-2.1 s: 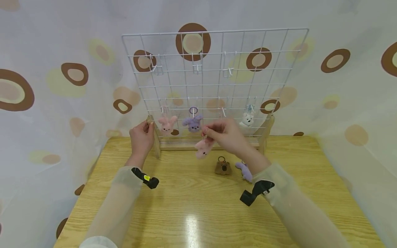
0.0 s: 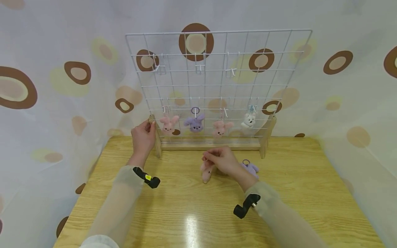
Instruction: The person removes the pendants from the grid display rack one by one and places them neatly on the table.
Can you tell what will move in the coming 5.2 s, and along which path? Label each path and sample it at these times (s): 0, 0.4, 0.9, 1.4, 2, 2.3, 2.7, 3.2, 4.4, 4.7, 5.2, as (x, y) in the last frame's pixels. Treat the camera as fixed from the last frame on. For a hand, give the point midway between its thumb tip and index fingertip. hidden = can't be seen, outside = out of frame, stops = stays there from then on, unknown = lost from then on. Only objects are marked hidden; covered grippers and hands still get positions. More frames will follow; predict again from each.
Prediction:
pink plush bunny pendant: (207, 172) (206, 172) (204, 171) (202, 171) (200, 170) stops
right hand: (208, 154) (206, 151) (205, 149) (201, 150) (199, 151) (198, 150) (198, 151) (203, 151) (236, 136) (245, 129) (256, 118)

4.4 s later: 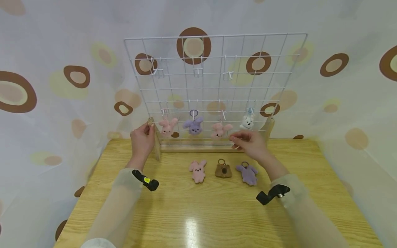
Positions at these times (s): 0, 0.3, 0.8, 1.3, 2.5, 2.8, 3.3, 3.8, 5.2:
white plush bear pendant: (247, 122) (247, 122) (247, 123) (247, 124) (243, 125) (244, 127) (247, 127) (248, 126) (250, 137)
right hand: (234, 138) (243, 131) (254, 120) (254, 116) (248, 117) (249, 118) (250, 115) (250, 114) (253, 126)

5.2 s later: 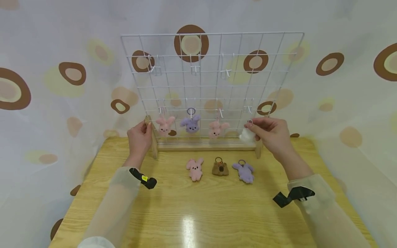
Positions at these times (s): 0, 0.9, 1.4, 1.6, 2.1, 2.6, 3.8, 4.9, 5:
white plush bear pendant: (247, 136) (231, 141) (220, 147) (216, 149) (204, 152) (195, 155) (180, 171) (174, 174) (173, 174)
right hand: (250, 125) (235, 128) (222, 133) (218, 137) (207, 141) (198, 144) (183, 159) (176, 162) (175, 161)

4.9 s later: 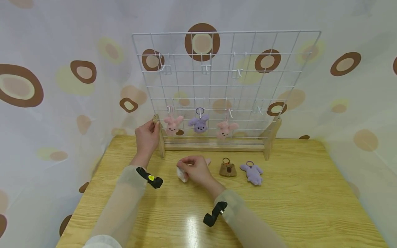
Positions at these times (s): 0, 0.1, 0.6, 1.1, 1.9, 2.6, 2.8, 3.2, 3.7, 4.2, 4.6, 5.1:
white plush bear pendant: (182, 174) (181, 174) (181, 171) (184, 168) stops
right hand: (184, 162) (183, 161) (185, 157) (189, 153) (190, 152) (204, 147) (210, 144) (222, 135) (231, 123) (230, 119) stops

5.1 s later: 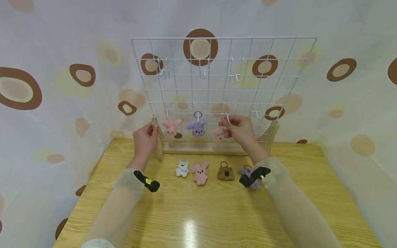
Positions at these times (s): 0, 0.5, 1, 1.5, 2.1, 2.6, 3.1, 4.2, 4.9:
pink plush bunny pendant: (220, 134) (221, 135) (223, 139) (224, 143) (230, 145) (246, 161) (250, 167) (259, 187) (263, 201)
right hand: (225, 120) (228, 120) (229, 122) (230, 126) (238, 128) (251, 142) (260, 149) (267, 174) (272, 188)

